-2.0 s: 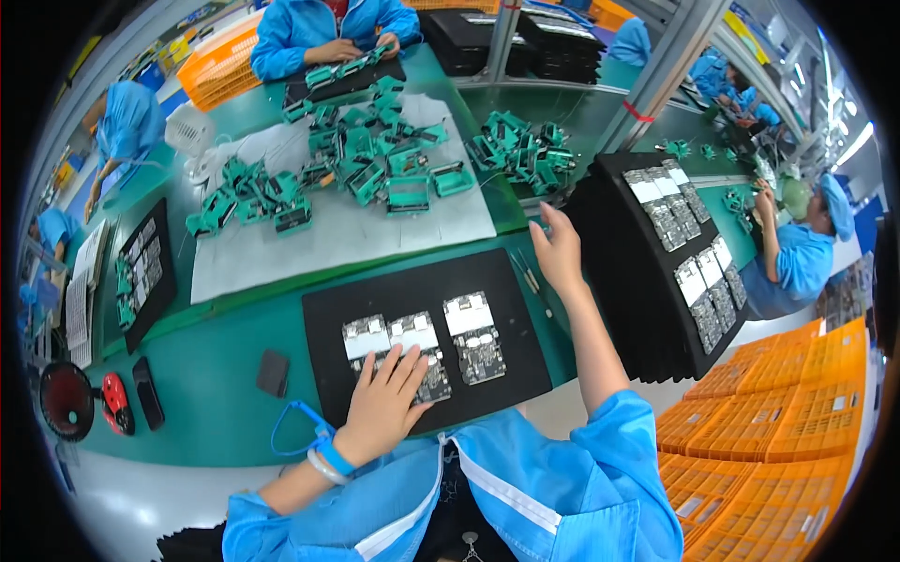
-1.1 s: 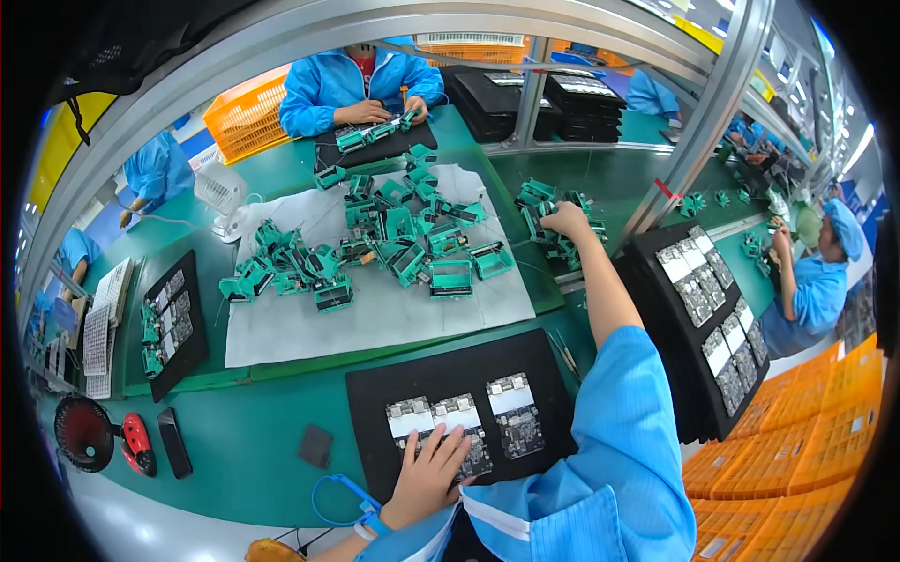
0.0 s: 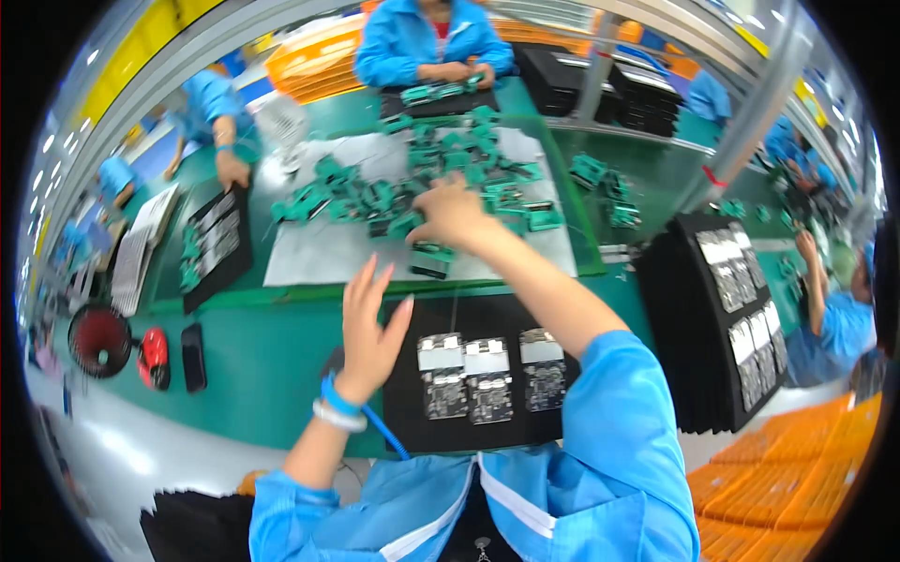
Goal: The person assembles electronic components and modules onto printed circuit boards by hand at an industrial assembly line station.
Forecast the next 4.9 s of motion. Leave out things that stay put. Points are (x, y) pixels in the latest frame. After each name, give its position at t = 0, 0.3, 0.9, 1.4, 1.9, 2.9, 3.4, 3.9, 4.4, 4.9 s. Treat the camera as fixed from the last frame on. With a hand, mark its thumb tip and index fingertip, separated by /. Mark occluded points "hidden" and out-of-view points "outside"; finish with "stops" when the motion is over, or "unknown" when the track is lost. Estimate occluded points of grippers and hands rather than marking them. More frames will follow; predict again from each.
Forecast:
green plastic module: hidden (428, 189) (419, 238) (489, 287) (436, 316) (433, 324) stops
small dark square pad: (338, 370) (338, 370) (338, 370) (341, 370) (345, 370) (451, 362) stops
left hand: (408, 306)/(391, 269) (416, 229)/(386, 193) (426, 277)/(416, 237) (379, 384)/(364, 345) (347, 379)/(343, 369) (438, 380)/(441, 362) (438, 382)/(440, 364) (440, 379)/(441, 363) stops
right hand: (414, 244)/(419, 210) (422, 163)/(438, 174) (470, 253)/(442, 231) (496, 299)/(491, 283) (443, 332)/(445, 313) (446, 337)/(445, 322) (447, 341)/(445, 324) (442, 340)/(444, 322) (443, 339)/(445, 323) (441, 347)/(439, 323)

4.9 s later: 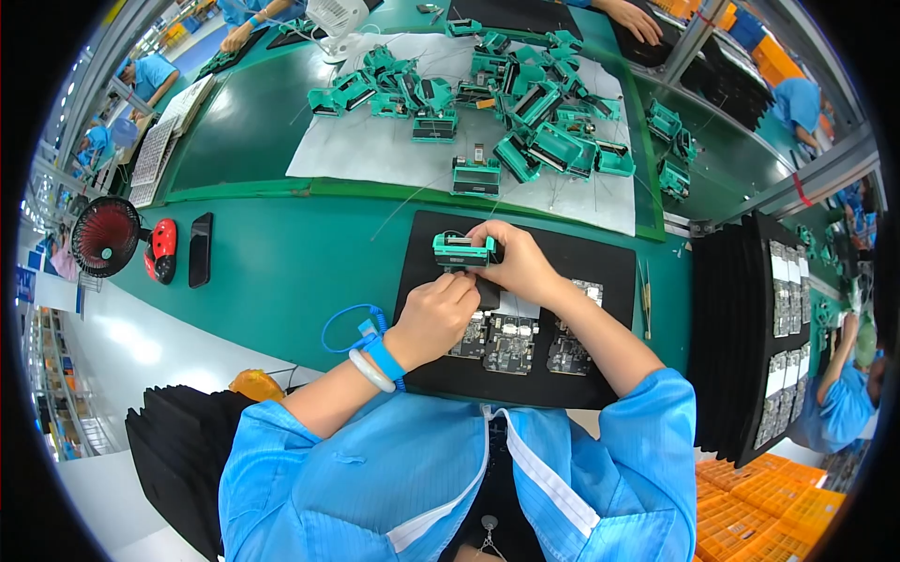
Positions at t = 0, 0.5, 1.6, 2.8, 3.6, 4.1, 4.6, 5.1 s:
green plastic module: (475, 177) (468, 146) (651, 276) (592, 278) (588, 281) (588, 283) (596, 273) (602, 259)
small dark square pad: (485, 294) (482, 274) hidden hidden (621, 326) (621, 325) (618, 329) (526, 310)
circuit board with white label: (471, 323) (465, 303) stops
left hand: (464, 305)/(470, 296) (462, 283)/(462, 269) (562, 385)/(552, 372) (559, 378)/(542, 364) (579, 334)/(586, 319) (582, 331)/(585, 323) (581, 334)/(589, 324) (496, 310)/(498, 286)
right hand: (471, 273)/(475, 246) (469, 163)/(482, 159) (641, 294)/(654, 274) (590, 295)/(603, 279) (589, 299)/(603, 283) (591, 296)/(605, 286) (596, 290)/(607, 270) (512, 174)/(522, 168)

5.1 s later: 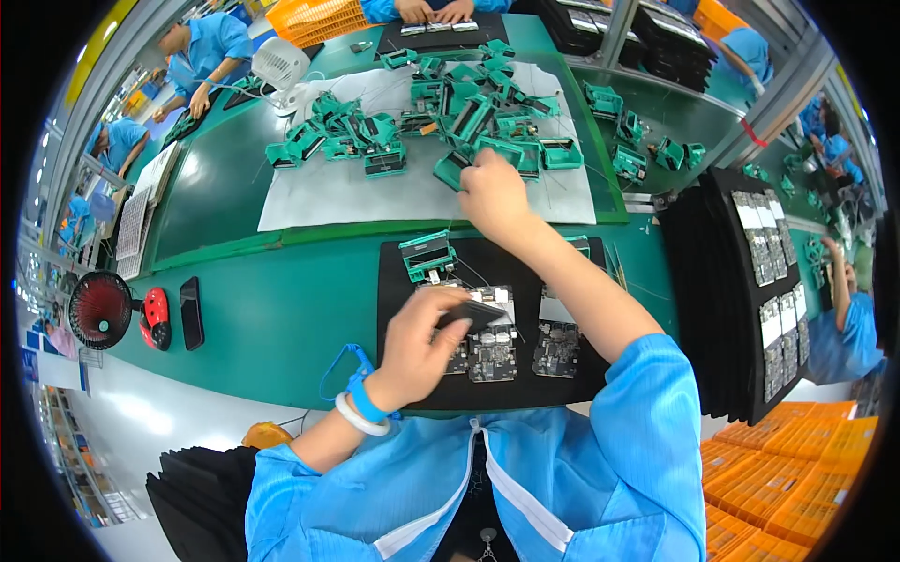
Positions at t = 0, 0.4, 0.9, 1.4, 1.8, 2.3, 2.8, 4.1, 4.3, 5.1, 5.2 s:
green plastic module: (577, 247) (577, 247) (577, 247) (577, 247) (577, 247) (577, 247) (577, 247) (577, 247) (577, 247) (553, 254) (551, 255)
green plastic module: (456, 169) (453, 161) (615, 234) (488, 276) (483, 280) (481, 283) (480, 283) (481, 286) (476, 273) (484, 258) (488, 258)
green plastic module: hidden (487, 189) (510, 194) stops
small dark square pad: (472, 316) (418, 172) (522, 360) (522, 354) (521, 350) (521, 345) (498, 326) (504, 329) (502, 327) (452, 276) (477, 290)
circuit board with white label: (492, 337) (492, 337) (484, 318) (484, 337) (484, 337) (480, 333) (485, 350) (484, 352) (485, 352) (479, 340) (479, 340)
left hand: (460, 323)/(457, 301) (388, 157)/(415, 135) (506, 362)/(495, 352) (481, 396)/(465, 388) (482, 396)/(463, 389) (495, 365)/(501, 345) (479, 341)/(485, 325) (482, 342)/(487, 328) (481, 338)/(487, 324) (446, 281)/(430, 277) (469, 289)/(451, 280)
right hand: (458, 192)/(466, 185) (486, 168)/(476, 174) (618, 267)/(597, 239) (493, 292)/(499, 273) (493, 299)/(493, 279) (490, 298)/(493, 280) (492, 299)/(494, 282) (493, 303)/(491, 286) (489, 292)/(491, 258) (561, 273)/(561, 238) (556, 270)/(557, 237)

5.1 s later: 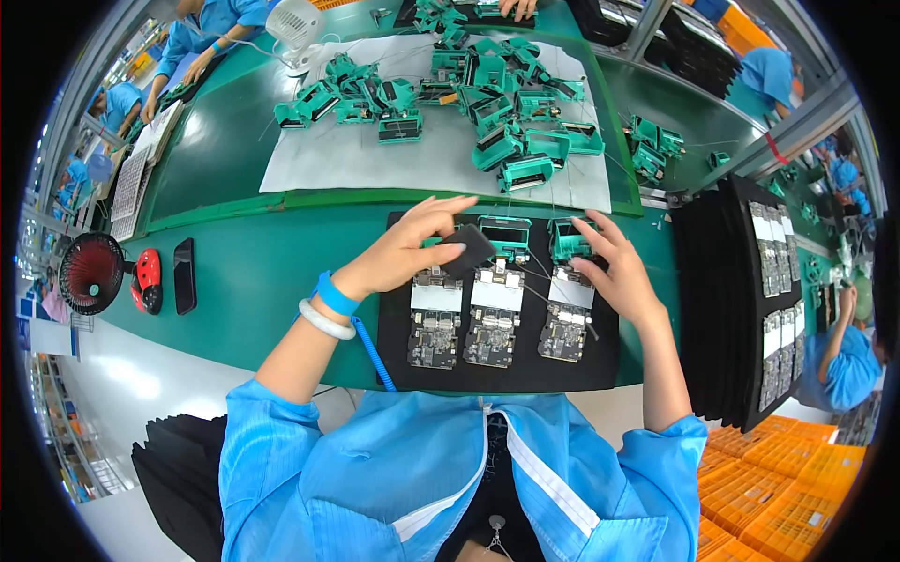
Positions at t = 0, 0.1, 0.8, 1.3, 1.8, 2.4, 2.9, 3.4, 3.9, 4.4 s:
green plastic module: (439, 239) (439, 239) (439, 239) (415, 254) (291, 229) (229, 273) (193, 182) (189, 180) (185, 178) (182, 176)
green plastic module: (570, 239) (567, 239) (553, 250) (548, 252) (425, 174) (306, 178) (222, 112) (210, 118) (199, 124) (191, 129)
green plastic module: (503, 235) (507, 236) (499, 240) (486, 249) (351, 188) (259, 216) (205, 145) (197, 147) (191, 149) (185, 151)
small dark square pad: (468, 250) (493, 266) (326, 277) (397, 280) stops
black foam tray: (499, 302) (499, 302) (499, 302) (491, 321) (404, 273) (315, 247) (248, 132) (217, 136) stops
circuit board with white label: (435, 320) (435, 320) (435, 320) (411, 341) (328, 327) (291, 324) (247, 166) (233, 164) (219, 162) (206, 160)
circuit board with white label: (494, 318) (494, 318) (494, 318) (478, 339) (391, 296) (319, 269) (259, 130) (242, 131) (226, 133) (212, 134)
circuit board with white label: (567, 315) (565, 312) (560, 318) (564, 335) (475, 251) (363, 201) (271, 91) (251, 98) (234, 104) (219, 109)
left hand: (462, 255)/(445, 248) (486, 265)/(467, 254) (338, 286)/(329, 262) (351, 299)/(358, 294) (264, 318)/(269, 302) (251, 348)/(252, 333) (248, 210)/(236, 202) (388, 185)/(379, 144) (318, 374)/(312, 364) outside
right hand: (578, 258)/(581, 223) (572, 255)/(576, 222) (626, 314)/(625, 297) (625, 317)/(618, 294) (553, 237)/(529, 199) (429, 167)/(405, 145) (556, 312)/(522, 288) (765, 358)/(759, 355) (632, 355)/(633, 337) (544, 278)/(538, 270)

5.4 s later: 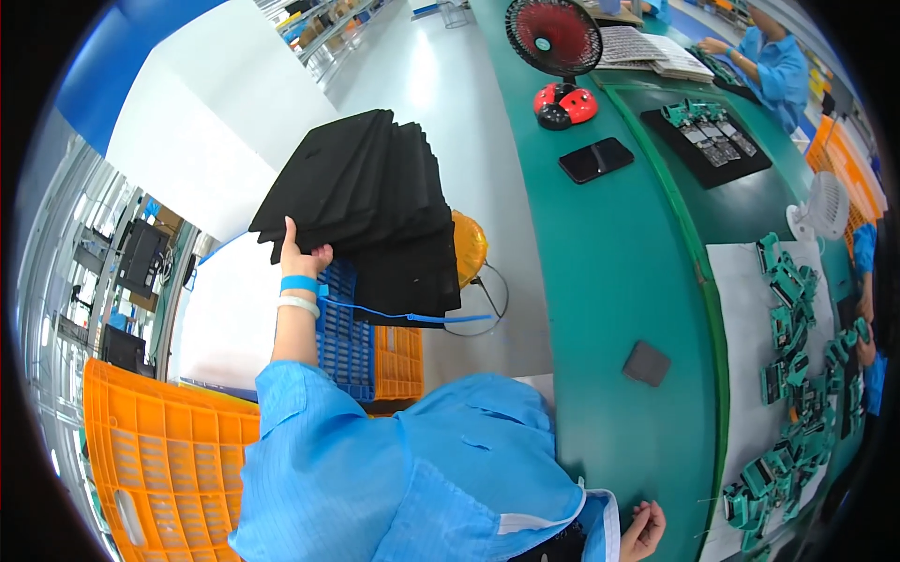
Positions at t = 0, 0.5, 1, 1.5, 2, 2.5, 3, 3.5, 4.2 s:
stack of black foam trays: (326, 178) (336, 174) (389, 132) (720, 410) (641, 492) (564, 484) (626, 490) (631, 459) (652, 445)
left hand: (289, 214)/(306, 228) (293, 194)/(307, 203) (304, 208)/(308, 193) (630, 239)/(682, 226) (587, 387)/(679, 357) (659, 341)/(686, 338) (580, 400)/(642, 379) (637, 355)/(635, 349) outside
right hand: (644, 511)/(651, 506) (644, 511)/(651, 504) (640, 504)/(649, 496) outside outside outside outside outside unknown

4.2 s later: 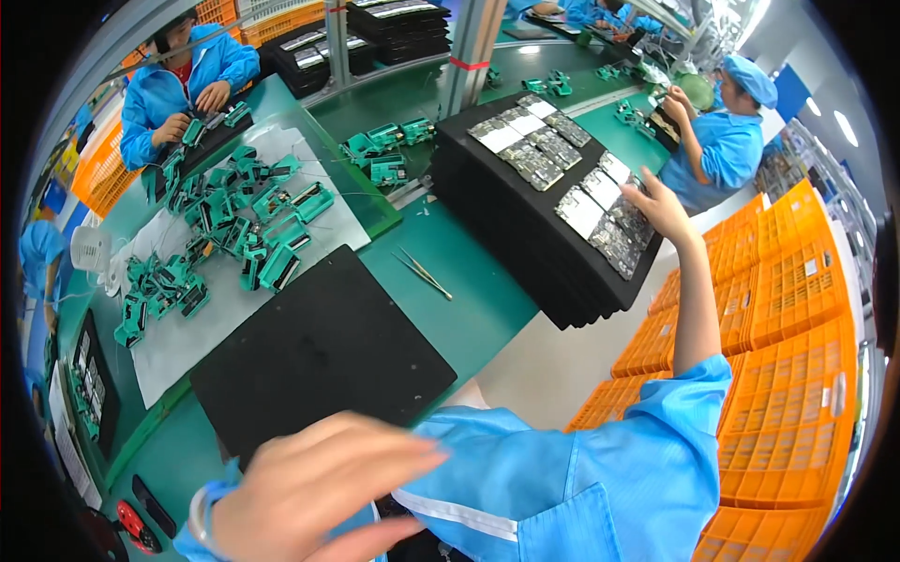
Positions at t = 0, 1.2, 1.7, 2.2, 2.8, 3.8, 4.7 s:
circuit board with white label: (598, 232) (287, 425) (271, 422) (262, 422) stops
circuit board with white label: (619, 209) (429, 322) (298, 378) stops
circuit board with white label: (627, 183) (469, 267) (352, 336) (352, 347) stops
metal tweezers: (423, 274) (423, 274) (423, 274) (424, 265) hidden (348, 336) (300, 372)
left hand: (418, 534)/(435, 455) (291, 467)/(294, 469) (295, 447)/(272, 434) (378, 414)/(343, 357) (395, 401)/(352, 353) (397, 399)/(353, 352) (355, 436)/(311, 390)
right hand: (626, 189)/(644, 171) (471, 324)/(477, 240) (361, 356)/(363, 307) (430, 272)/(434, 258) unknown

